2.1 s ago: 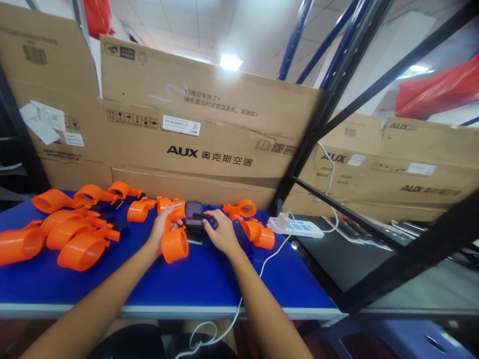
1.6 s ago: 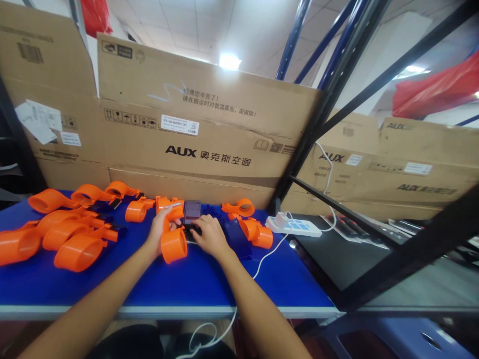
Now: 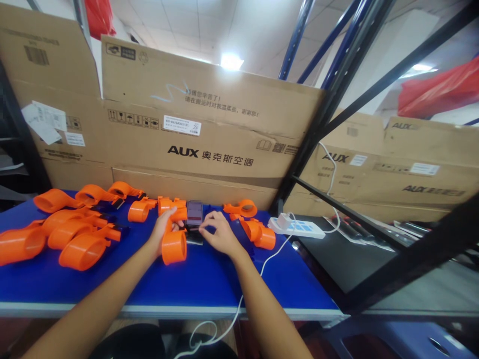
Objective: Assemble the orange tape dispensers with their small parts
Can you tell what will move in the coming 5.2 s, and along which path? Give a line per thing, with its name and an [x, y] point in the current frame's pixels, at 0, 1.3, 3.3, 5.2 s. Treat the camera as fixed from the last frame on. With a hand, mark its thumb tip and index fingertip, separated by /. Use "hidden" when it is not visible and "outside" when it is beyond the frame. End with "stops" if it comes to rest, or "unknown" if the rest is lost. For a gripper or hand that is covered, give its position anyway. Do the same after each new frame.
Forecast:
orange tape dispenser: [174, 242] [182, 238] [158, 251] [125, 241]
orange tape dispenser: [123, 189] [123, 189] [125, 182] [193, 205]
orange tape dispenser: [94, 194] [94, 194] hidden [149, 235]
left hand: [176, 207]/[179, 217] [172, 204]/[172, 203] [117, 176]/[112, 172] [169, 225]/[164, 225]
right hand: [201, 229]/[201, 229] [181, 249]/[183, 221] [162, 261]/[161, 237] [215, 205]/[215, 207]

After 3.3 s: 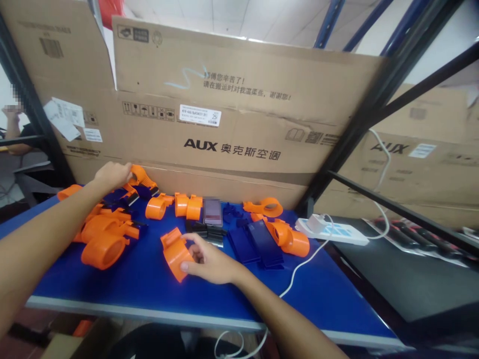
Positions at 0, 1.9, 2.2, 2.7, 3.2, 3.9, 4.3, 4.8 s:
orange tape dispenser: [177, 254] [142, 240] stops
orange tape dispenser: [141, 179] [216, 208] [217, 214] [228, 222] [222, 230] [217, 229] [217, 227] hidden
orange tape dispenser: hidden [167, 235] [165, 222] stops
dark blue plastic side plate: hidden [247, 207] [242, 209] [256, 221] [270, 234] [262, 228] [261, 227] [243, 236]
blue blade holder with metal cutter: hidden hidden hidden [224, 192] [226, 198] [217, 200] [215, 197] hidden
left hand: [134, 173]/[128, 169] [186, 225]/[181, 225] [201, 196]/[206, 199] [219, 197]/[222, 201] [219, 207]/[217, 206] [212, 203]/[213, 201] [210, 201]/[210, 200] unknown
right hand: [181, 267]/[179, 239] [239, 207]/[238, 209] [245, 200]/[232, 209] [231, 202]/[228, 205] [230, 212]/[231, 224] [226, 213]/[230, 223] [223, 210]/[226, 219] [227, 209]/[226, 213]

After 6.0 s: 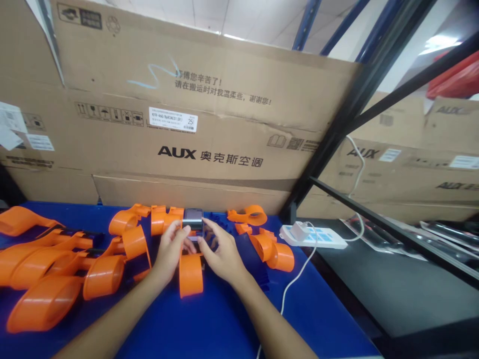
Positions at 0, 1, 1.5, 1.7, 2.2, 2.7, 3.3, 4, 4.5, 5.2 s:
orange tape dispenser: [190, 270] [190, 276] [193, 265] [195, 266] [196, 265] [188, 275] [191, 280] stops
blue blade holder with metal cutter: [193, 224] [193, 227] [194, 225] [195, 225] [196, 226] [196, 230] [196, 232] [223, 224] hidden hidden
right hand: [201, 238]/[201, 218] [201, 239]/[200, 219] [205, 237]/[199, 222] [207, 238]/[199, 222] [207, 242]/[200, 225] [201, 240]/[200, 221] [202, 243]/[198, 226] [228, 218]/[225, 216] [230, 219]/[230, 213] [201, 241]/[195, 227]

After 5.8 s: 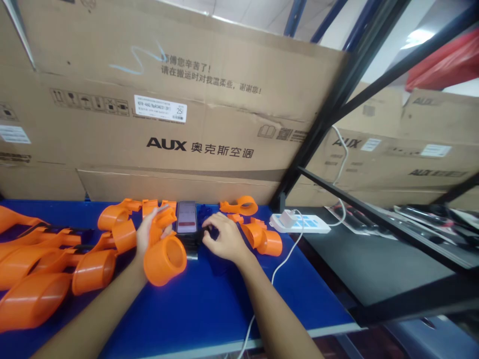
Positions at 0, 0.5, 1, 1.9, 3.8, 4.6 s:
orange tape dispenser: [164, 255] [173, 263] [182, 270] [179, 288] [175, 243] [213, 211]
left hand: [160, 208]/[168, 210] [170, 213]/[176, 218] [183, 220]/[186, 223] [196, 234]/[198, 237] [158, 204]/[162, 210] [209, 259]/[211, 262]
right hand: [208, 231]/[205, 228] [202, 241]/[200, 239] [202, 223]/[198, 219] [194, 232]/[195, 228] [192, 234]/[186, 226] [226, 203]/[219, 202]

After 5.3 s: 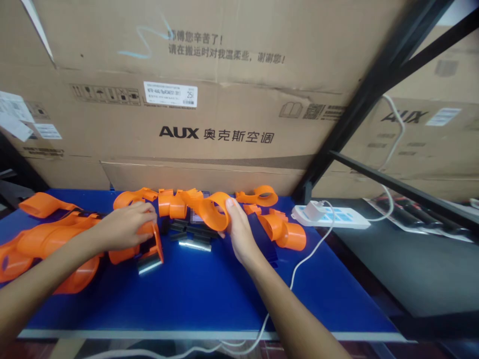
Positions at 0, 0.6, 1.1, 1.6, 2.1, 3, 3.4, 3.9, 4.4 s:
orange tape dispenser: [211, 210] [174, 241] [132, 245] stops
orange tape dispenser: [148, 236] [91, 185] [157, 212] [194, 219] [209, 237] [209, 248] [195, 247] stops
dark blue plastic side plate: hidden [129, 188] [162, 187] [215, 202] hidden hidden hidden hidden [254, 232]
blue blade holder with metal cutter: [150, 264] [77, 195] [147, 171] [184, 176] [224, 194] [212, 202] [200, 204] stops
left hand: [150, 232]/[152, 228] [100, 193]/[89, 183] [155, 198]/[156, 209] [190, 200]/[186, 222] [188, 220]/[188, 237] [192, 210]/[200, 208] [196, 209]/[199, 208] [196, 210]/[200, 211] [195, 210]/[198, 211]
right hand: [227, 197]/[216, 199] [173, 238]/[175, 236] [171, 245]/[168, 237] [241, 201]/[234, 211] [221, 202]/[219, 191] [211, 208]/[206, 200] [206, 217]/[207, 221] [209, 225]/[209, 232] [209, 224]/[211, 233]

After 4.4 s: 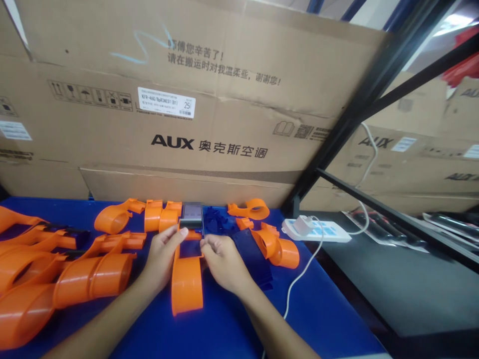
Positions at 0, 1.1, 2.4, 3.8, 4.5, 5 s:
orange tape dispenser: [187, 279] [174, 281] [185, 287] [193, 296] [194, 284] [192, 288]
dark blue plastic side plate: [251, 254] [228, 239] [226, 263] hidden hidden hidden
blue blade holder with metal cutter: [191, 223] [183, 221] [193, 229] [191, 235] stops
left hand: [188, 228]/[191, 229] [177, 225]/[181, 237] [188, 232]/[185, 241] [196, 238]/[193, 245] [192, 231]/[201, 232] [193, 232]/[200, 236]
right hand: [203, 244]/[206, 255] [232, 220]/[230, 225] [227, 233]/[228, 231] [205, 249]/[198, 230] stops

